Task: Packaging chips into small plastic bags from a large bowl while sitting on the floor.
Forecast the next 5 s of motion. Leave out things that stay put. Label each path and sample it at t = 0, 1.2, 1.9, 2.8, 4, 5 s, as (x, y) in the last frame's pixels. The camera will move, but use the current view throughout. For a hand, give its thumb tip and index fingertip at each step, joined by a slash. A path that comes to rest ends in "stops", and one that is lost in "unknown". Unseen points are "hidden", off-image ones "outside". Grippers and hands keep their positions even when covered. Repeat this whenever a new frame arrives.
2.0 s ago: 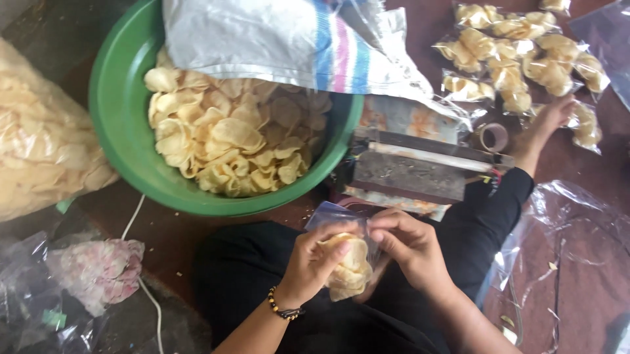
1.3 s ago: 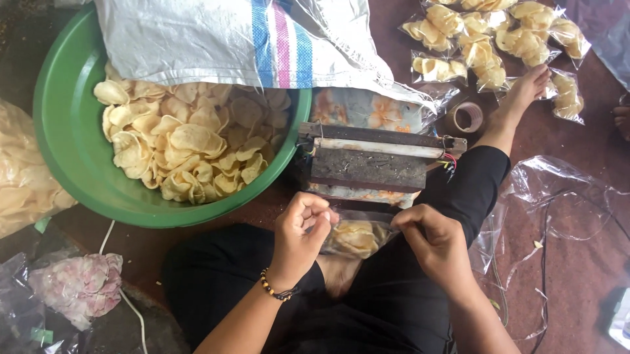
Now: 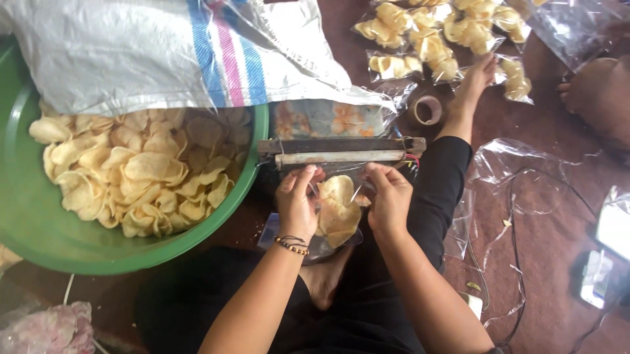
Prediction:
small clear bag of chips: (339, 206) (291, 346) (470, 122) (401, 69) stops
small clear plastic bag for chips: hidden hidden hidden (280, 245) (68, 307) (157, 222)
left hand: (310, 167)/(311, 169) outside/(284, 348) (319, 259)/(310, 232) (270, 279)/(256, 245) (17, 328)/(27, 309) (170, 209)/(161, 189)
right hand: (370, 165)/(369, 167) (323, 343)/(314, 308) (523, 193)/(477, 153) (313, 269)/(309, 267) (189, 176)/(186, 171) (156, 186)/(142, 174)

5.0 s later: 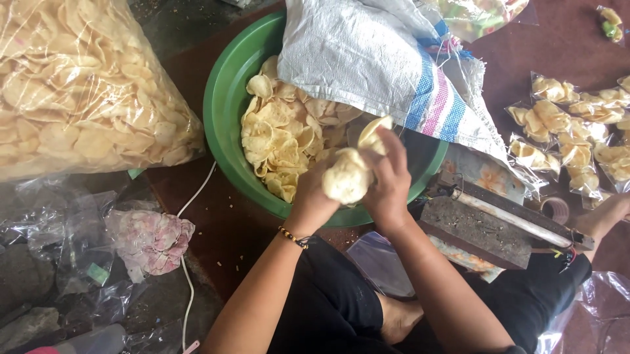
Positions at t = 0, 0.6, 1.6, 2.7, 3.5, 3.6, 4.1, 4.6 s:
small clear plastic bag for chips: (330, 187) (330, 190) (339, 192) (330, 188) (339, 191) (339, 191) (351, 190) (342, 189)
handful of pale yellow chips: (354, 167) (362, 188) (357, 171) (345, 192) (352, 194) (351, 196) (350, 190) (331, 202)
left hand: (348, 182)/(345, 163) (327, 181)/(329, 167) (340, 186)/(333, 163) (327, 186)/(327, 158) (337, 191)/(345, 154) (334, 192)/(342, 155) (344, 199)/(358, 174) (337, 195)/(353, 158)
right hand: (350, 160)/(360, 147) (363, 199)/(357, 189) (357, 163)/(358, 161) (344, 192)/(339, 173) (357, 191)/(349, 167) (372, 211)/(349, 168) (376, 189)/(369, 178) (349, 192)/(343, 183)

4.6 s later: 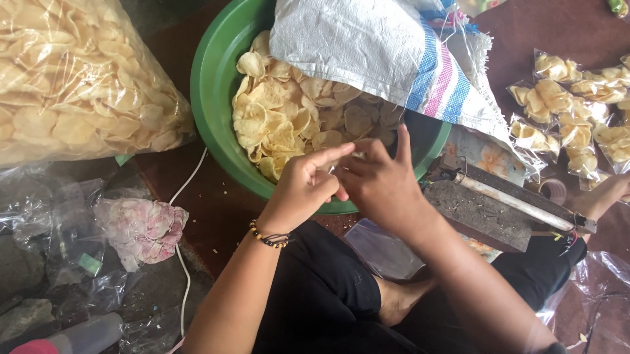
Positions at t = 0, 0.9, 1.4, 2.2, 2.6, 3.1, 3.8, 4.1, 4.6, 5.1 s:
small clear plastic bag for chips: (340, 177) (288, 203) (327, 240) (340, 275) (298, 255) (238, 236) (243, 232) (241, 228) (246, 227) (247, 226)
handful of pale yellow chips: (328, 190) (289, 217) (325, 247) hidden hidden hidden hidden hidden hidden hidden
round pale yellow chip: hidden hidden (360, 186) (341, 247) hidden hidden hidden hidden hidden hidden
left hand: (335, 183)/(352, 144) (281, 214)/(290, 187) (328, 233)/(340, 206) (344, 251)/(342, 255) (285, 251)/(297, 224) (209, 238)/(232, 202) (217, 232)/(242, 203) (214, 229)/(237, 201) (222, 227)/(242, 201) (214, 220)/(234, 197)
right hand: (347, 179)/(341, 171) (356, 149)/(357, 149) (374, 182)/(361, 185) (362, 250)/(353, 238) (352, 151)/(344, 148) (352, 145)/(344, 142) (320, 175)/(314, 176) (336, 143)/(338, 143) (315, 158)/(315, 158) (309, 173)/(303, 163)

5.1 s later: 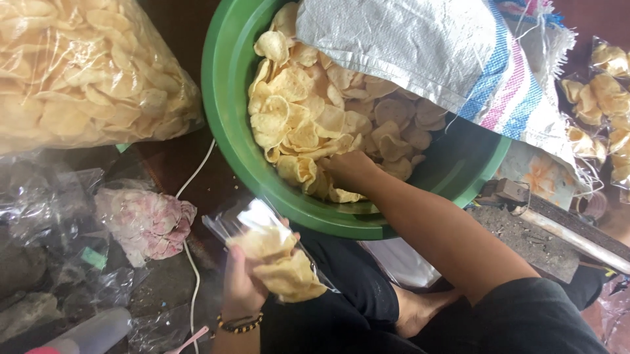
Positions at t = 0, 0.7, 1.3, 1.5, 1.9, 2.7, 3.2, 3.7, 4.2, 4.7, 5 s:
small clear plastic bag for chips: (274, 256) (275, 264) (302, 295) (297, 289) (321, 269) (449, 341) (511, 331) (528, 339) (562, 294) (519, 272) (517, 270)
left hand: (236, 248)/(260, 219) (249, 271)/(264, 221) (277, 311)/(293, 246) (272, 292)/(297, 246) (334, 291)/(316, 238) (454, 326)/(461, 290) (513, 325)/(521, 301) (506, 298)/(517, 296) (536, 273)/(535, 276) (513, 218)/(507, 220) (508, 214)/(503, 215)
right hand: (335, 179)/(329, 166) (341, 169)/(331, 158) (357, 177)/(338, 173) (338, 184)/(341, 181) (356, 195)/(355, 188) (523, 339)/(524, 313) (544, 314)/(539, 308) (566, 334)/(566, 334) (590, 305)/(587, 305) (577, 252)/(570, 253) (579, 249)/(574, 251)

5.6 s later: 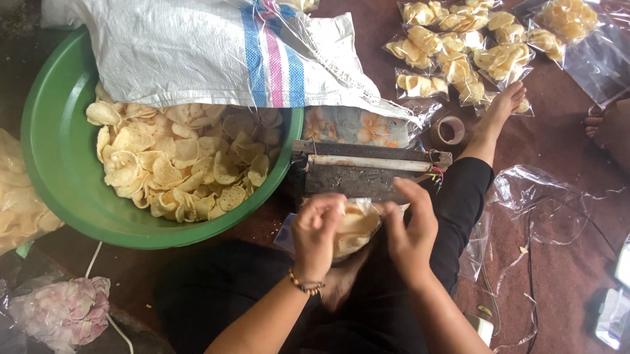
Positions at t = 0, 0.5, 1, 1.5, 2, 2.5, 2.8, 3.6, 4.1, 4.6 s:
small clear plastic bag for chips: (354, 226) (345, 267) outside hidden hidden hidden hidden hidden hidden hidden
empty clear plastic bag: hidden hidden hidden hidden (309, 255) (313, 266) (312, 289) (307, 260) (311, 269) (309, 265)
left hand: (345, 205)/(346, 200) (306, 255)/(303, 246) outside/(330, 275) (314, 256)/(307, 236) (307, 274)/(313, 252) (289, 284)/(293, 261) (295, 279)/(297, 261) (273, 269)/(281, 244) (274, 257)/(282, 237) (277, 244)/(285, 234)
right hand: (387, 201)/(396, 181) (420, 241)/(411, 243) outside (516, 220)/(469, 184) (348, 275)/(345, 246) (318, 297)/(316, 292) (328, 288)/(327, 290) (332, 281)/(326, 285) (342, 286)/(343, 286) (347, 279)/(343, 279)

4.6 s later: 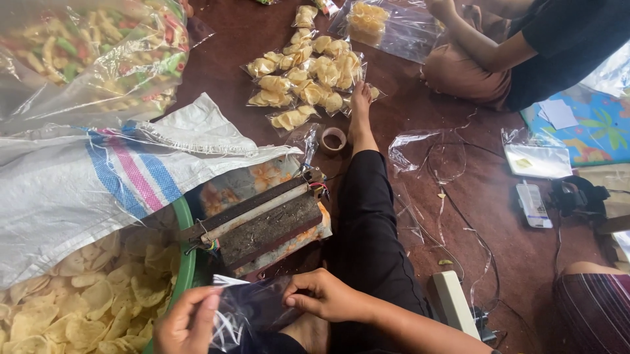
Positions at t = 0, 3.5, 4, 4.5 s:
empty clear plastic bag: (251, 310) hidden hidden outside
right hand: (290, 304)/(287, 306) (307, 300)/(299, 297) (273, 315)/(262, 314) (135, 335)/(121, 341)

